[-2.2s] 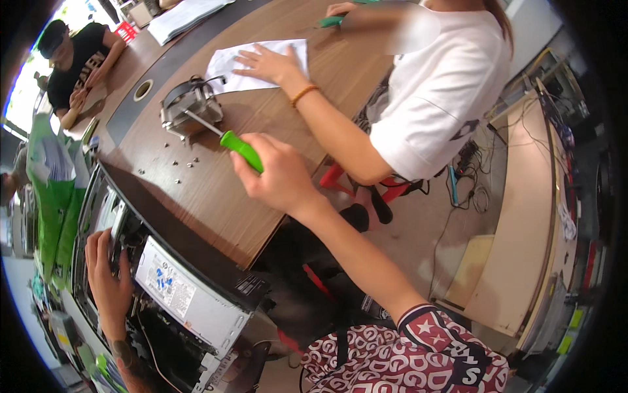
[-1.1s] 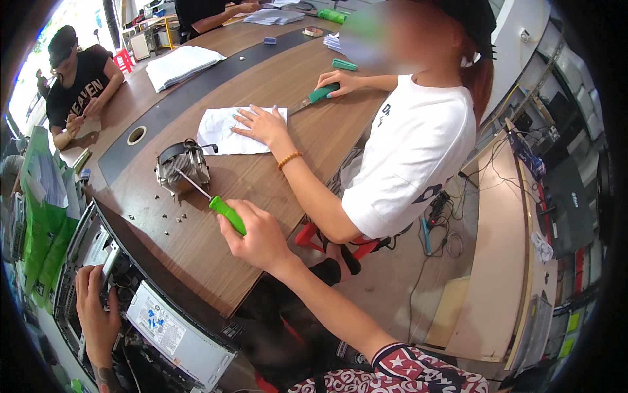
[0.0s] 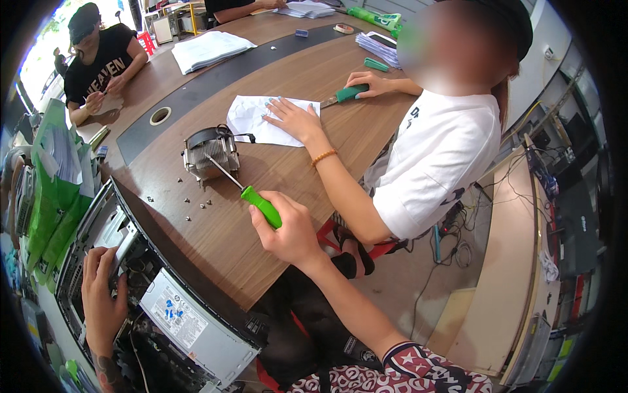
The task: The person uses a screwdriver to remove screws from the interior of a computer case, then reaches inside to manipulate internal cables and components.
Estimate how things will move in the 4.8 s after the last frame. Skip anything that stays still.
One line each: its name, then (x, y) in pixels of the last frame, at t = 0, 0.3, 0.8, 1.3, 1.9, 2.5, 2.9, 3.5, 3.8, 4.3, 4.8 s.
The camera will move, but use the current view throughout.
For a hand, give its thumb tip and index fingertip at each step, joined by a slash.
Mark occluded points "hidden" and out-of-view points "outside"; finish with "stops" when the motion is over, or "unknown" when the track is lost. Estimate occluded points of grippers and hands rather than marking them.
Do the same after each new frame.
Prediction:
green-handled screwdriver: (251, 196) (248, 197) (240, 197) (288, 172) (81, 317) (73, 335) (75, 332) (72, 315) (73, 311) (78, 317) (77, 317)
clear plastic blister package: hidden hidden hidden (90, 362) (99, 350) stops
left hand: (117, 282)/(112, 252) (117, 281)/(112, 252) (117, 281)/(109, 256) (62, 347)/(63, 341) (89, 349)/(95, 345) (91, 354)/(97, 349) (91, 358)/(96, 352) (98, 362)/(95, 353) stops
right hand: (253, 208)/(258, 197) (253, 211)/(257, 199) (249, 205)/(255, 196) (295, 174)/(291, 168) (89, 322)/(67, 290) (81, 341)/(62, 321) (84, 342)/(66, 325) (76, 318)/(60, 307) (77, 315)/(60, 302) (81, 319)/(62, 306) (81, 323)/(63, 308)

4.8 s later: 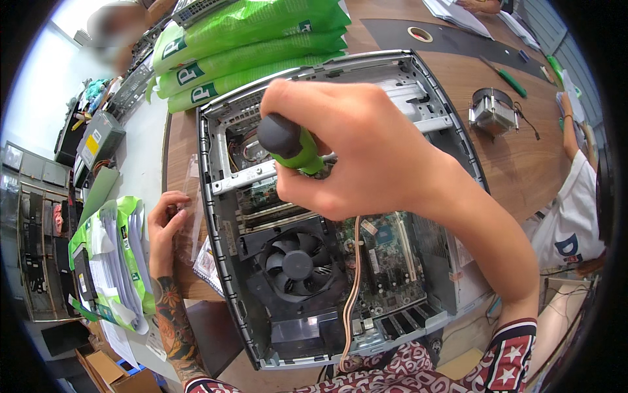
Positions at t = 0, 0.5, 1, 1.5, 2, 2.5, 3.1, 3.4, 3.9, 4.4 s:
green-handled screwdriver: (296, 152) (297, 154) (313, 129) (410, 113) (523, 209) (558, 262) (522, 309) (539, 296) (533, 282) (475, 305)
left hand: (186, 214)/(186, 203) (186, 214)/(186, 203) (185, 213)/(186, 203) (185, 208)/(186, 203) (179, 193)/(184, 190) (180, 158)/(185, 152) (158, 201)/(166, 189) (166, 205)/(173, 192) (173, 210)/(177, 194) (166, 207)/(172, 195)
right hand: (289, 164)/(282, 123) (286, 172)/(288, 130) (298, 147)/(307, 101) (381, 131)/(397, 88) (316, 173)/(327, 119) (563, 279)/(573, 261) (538, 313)/(542, 289) (559, 305)/(559, 283) (553, 322)/(580, 264) (451, 343)/(490, 286)

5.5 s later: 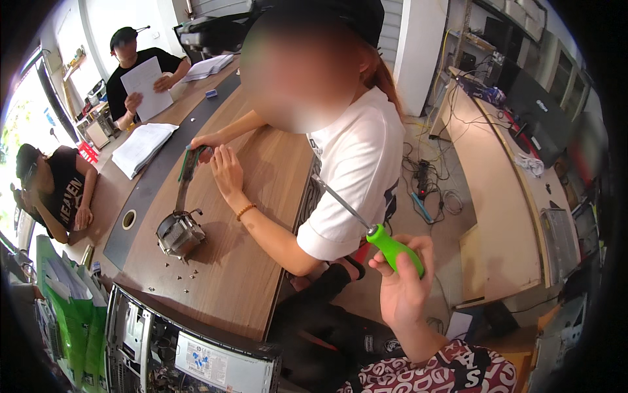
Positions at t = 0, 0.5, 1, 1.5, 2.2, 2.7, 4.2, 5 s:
green-handled screwdriver: (381, 239) (364, 294) (360, 309) (345, 317) outside outside outside outside
right hand: (400, 252)/(403, 245) (383, 297)/(390, 277) (378, 298)/(377, 277) (363, 305)/(361, 279) outside outside outside outside

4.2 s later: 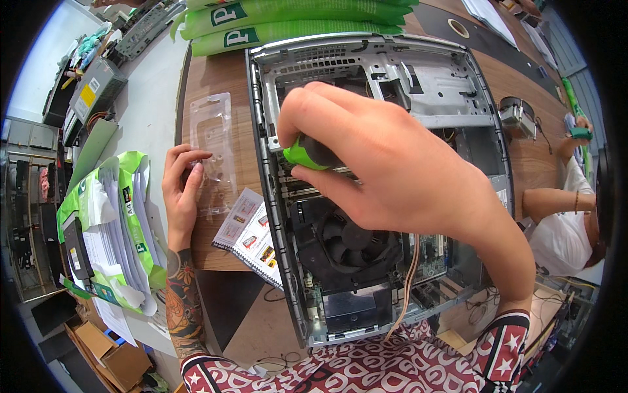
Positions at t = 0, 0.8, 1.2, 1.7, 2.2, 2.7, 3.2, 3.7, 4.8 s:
green-handled screwdriver: (306, 152) (286, 156) hidden hidden hidden hidden hidden hidden (297, 159)
left hand: (200, 167)/(207, 157) (202, 168)/(208, 157) (203, 167)/(209, 156) (204, 167)/(209, 156) (204, 165)/(209, 155) (201, 170)/(207, 161) (207, 158)/(214, 145) (179, 173)/(183, 160) (205, 168)/(211, 158)
right hand: (310, 168)/(296, 138) (312, 165)/(317, 150) (269, 170)/(292, 147) (283, 172)/(288, 144) (261, 157)/(286, 131) (275, 177)/(270, 149) (227, 162)/(227, 118) (220, 201)/(224, 172) (332, 165)/(329, 147)

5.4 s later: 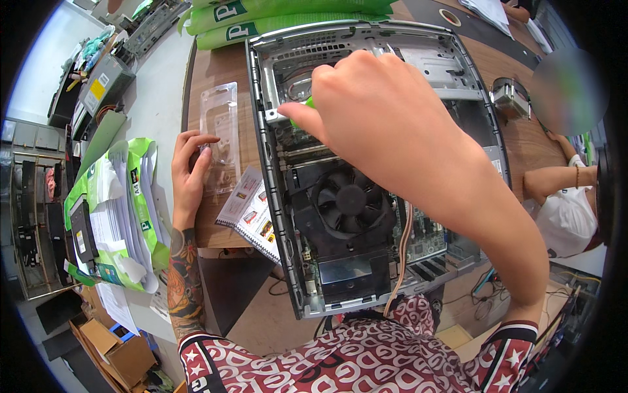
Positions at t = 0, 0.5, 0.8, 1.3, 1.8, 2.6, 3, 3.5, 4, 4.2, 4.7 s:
green-handled screwdriver: (302, 108) (293, 113) (286, 118) (297, 97) (274, 113) hidden hidden hidden (566, 270) (568, 255) (514, 185)
left hand: (208, 150)/(215, 142) (209, 151)/(215, 142) (209, 151)/(215, 143) (210, 150)/(216, 142) (204, 154)/(211, 145) (191, 157)/(194, 144) (205, 156)/(213, 146) (205, 145)/(206, 128) (188, 121)/(187, 108) (246, 115)/(246, 109) (231, 143)/(233, 125)
right hand: (309, 112)/(343, 106) (320, 124)/(329, 103) (321, 119)/(317, 102) (311, 119)/(314, 108) (299, 132)/(297, 117) (236, 162)/(232, 136) (286, 134)/(287, 124) (400, 127)/(403, 130) (575, 278)/(592, 270) (570, 244)/(583, 227) (514, 192)/(519, 191)

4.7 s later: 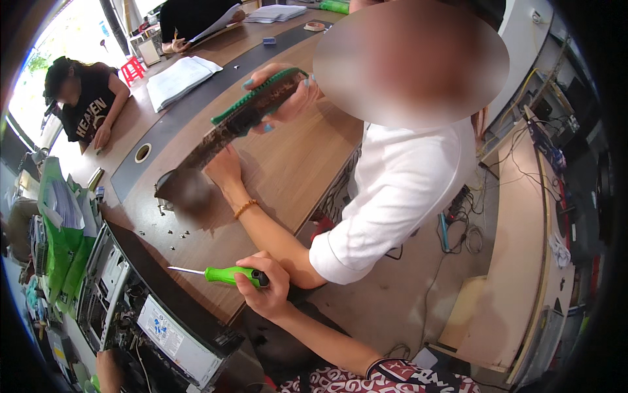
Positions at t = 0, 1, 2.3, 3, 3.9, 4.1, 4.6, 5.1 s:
green-handled screwdriver: (221, 275) (223, 279) (222, 278) (215, 281) (225, 269) (228, 261) (62, 338) (85, 358)
left hand: (120, 363)/(115, 353) (118, 369)/(115, 365) (126, 374)/(123, 370) (123, 374)/(121, 368) (100, 376)/(96, 364) outside/(97, 388) (124, 387)/(121, 382) (124, 387)/(123, 384)
right hand: (234, 274)/(242, 264) (222, 275)/(230, 264) (233, 271)/(238, 263) (224, 273)/(230, 266) (231, 259)/(240, 256) (252, 249)/(257, 249) (55, 342)/(51, 310) (93, 365)/(78, 354)

